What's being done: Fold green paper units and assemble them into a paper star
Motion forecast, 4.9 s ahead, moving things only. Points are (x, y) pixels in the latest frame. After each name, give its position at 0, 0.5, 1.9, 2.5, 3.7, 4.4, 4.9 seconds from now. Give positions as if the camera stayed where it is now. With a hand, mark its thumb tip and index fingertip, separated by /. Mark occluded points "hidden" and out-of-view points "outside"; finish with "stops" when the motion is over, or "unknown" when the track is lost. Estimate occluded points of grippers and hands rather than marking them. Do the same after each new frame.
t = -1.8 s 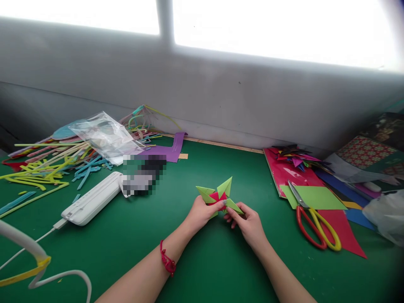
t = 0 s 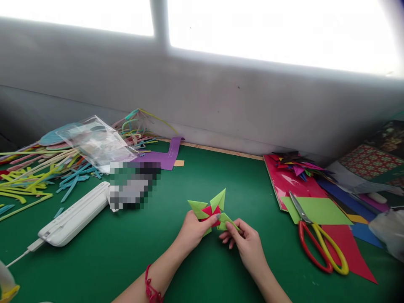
green and red paper star: (212, 213) (213, 213) (213, 183) (211, 182) (217, 184) stops
left hand: (219, 214)/(220, 213) (218, 210)/(220, 212) (217, 186)/(219, 187) (219, 187)/(220, 188) stops
right hand: (228, 224)/(229, 234) (231, 224)/(229, 230) (228, 184)/(226, 189) (226, 185)/(224, 192) (227, 184)/(227, 184) (225, 185)/(228, 188) (225, 186)/(227, 189)

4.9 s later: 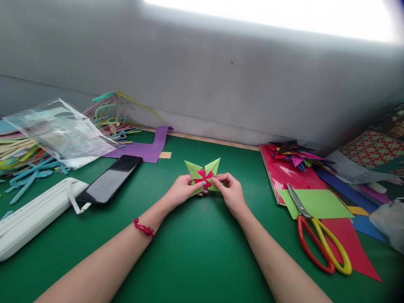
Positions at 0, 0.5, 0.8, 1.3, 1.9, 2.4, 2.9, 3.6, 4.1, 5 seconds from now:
green and red paper star: (205, 178) (204, 178) (201, 171) (201, 172) (203, 173) (203, 173) (202, 177) (200, 178) (202, 181) (202, 182)
left hand: (208, 183)/(209, 181) (208, 182)/(209, 182) (203, 176)/(206, 174) (204, 176)/(206, 174) (205, 178)/(207, 175) (206, 179)/(208, 176) (206, 181)/(208, 177) (205, 182)/(206, 177) (205, 185)/(207, 180) (205, 186)/(207, 181)
right hand: (214, 180)/(217, 182) (215, 179)/(218, 180) (213, 181)/(214, 179) (211, 182)/(210, 181) (212, 183)/(211, 183) (212, 182)/(211, 182) (211, 183)/(211, 186) (223, 175)/(216, 183) (214, 180)/(216, 191) (213, 183)/(212, 191)

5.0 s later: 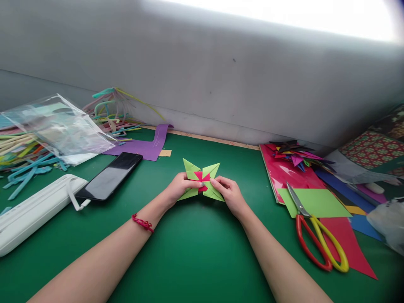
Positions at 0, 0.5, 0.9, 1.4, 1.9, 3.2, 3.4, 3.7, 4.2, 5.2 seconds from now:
green and red paper star: (201, 180) (195, 170) (204, 160) (206, 169) (214, 193) (241, 147) stops
plastic-wrapped pack of colored paper: (288, 173) (288, 173) (288, 173) (288, 173) (288, 173) (288, 173) (288, 173) (291, 172) (284, 173) (288, 163)
red and yellow scissors: (310, 226) (310, 226) (310, 226) (310, 226) (310, 226) (310, 226) (310, 226) (310, 225) (317, 225) (336, 231)
left hand: (205, 184)/(207, 179) (200, 172)/(201, 171) (195, 166)/(198, 164) (197, 167)/(201, 171) (177, 157)/(194, 165) (197, 168)/(200, 173) (215, 173)/(218, 179) (282, 191)/(280, 195) (293, 186)/(292, 190) (316, 172)/(324, 165)
right hand: (213, 181)/(212, 189) (217, 176)/(214, 184) (224, 172)/(219, 174) (220, 174)/(218, 175) (237, 186)/(236, 189) (284, 212)/(285, 201) (292, 215)/(299, 199) (301, 220)/(305, 197) (311, 217)/(317, 197) (326, 221)/(330, 203)

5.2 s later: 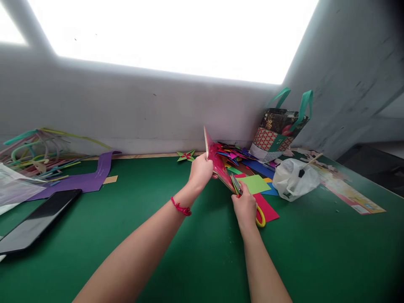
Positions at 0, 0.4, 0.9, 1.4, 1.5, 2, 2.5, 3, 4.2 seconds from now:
plastic-wrapped pack of colored paper: (217, 162) (196, 169) (160, 227) (170, 202) (171, 201) (171, 198) (171, 199) stops
left hand: (213, 164)/(218, 159) (166, 183)/(171, 166) (75, 296)/(93, 259) (132, 234)/(137, 226) (130, 235)/(132, 221) (128, 244)/(131, 240) (124, 247)/(123, 238) (122, 243)/(116, 250) (123, 245)/(127, 256)
right hand: (238, 195)/(240, 182) (235, 197)/(236, 186) (226, 195)/(227, 189) (208, 197)/(206, 191) (196, 203)/(193, 196) (176, 217)/(173, 205) (171, 223)/(170, 218) (167, 229)/(168, 226) (143, 251)/(138, 254)

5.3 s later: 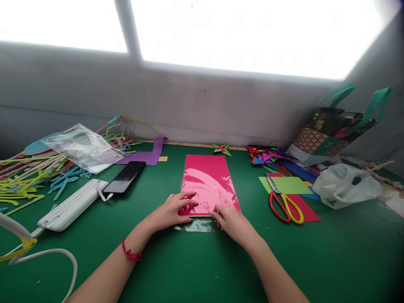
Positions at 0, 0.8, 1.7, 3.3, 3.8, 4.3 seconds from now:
plastic-wrapped pack of colored paper: (208, 183) (208, 181) (209, 181) (208, 180) (203, 169) (187, 186)
large pink-red paper sheet: hidden hidden (209, 182) (290, 253) hidden hidden
left hand: (190, 219)/(198, 205) (193, 209)/(198, 204) (191, 209)/(195, 211) (183, 205)/(198, 207) (191, 219)/(201, 205) (169, 180)/(184, 181)
right hand: (213, 213)/(217, 222) (212, 220)/(206, 219) (212, 216)/(206, 210) (320, 297)/(279, 276) unknown

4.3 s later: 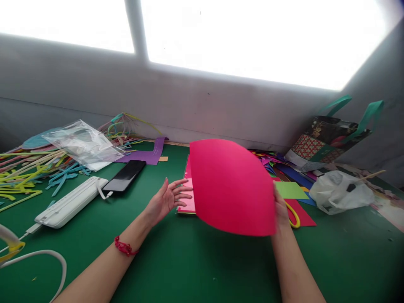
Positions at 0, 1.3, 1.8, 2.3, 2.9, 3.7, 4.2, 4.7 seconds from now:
plastic-wrapped pack of colored paper: (187, 187) (200, 197) (200, 196) (197, 193) stops
left hand: (170, 180)/(185, 181) (193, 212)/(199, 203) (192, 209)/(201, 208) (190, 207)/(198, 206) (189, 206)/(197, 205) (188, 205)/(197, 205) (193, 209)/(198, 205) (192, 208)/(196, 205)

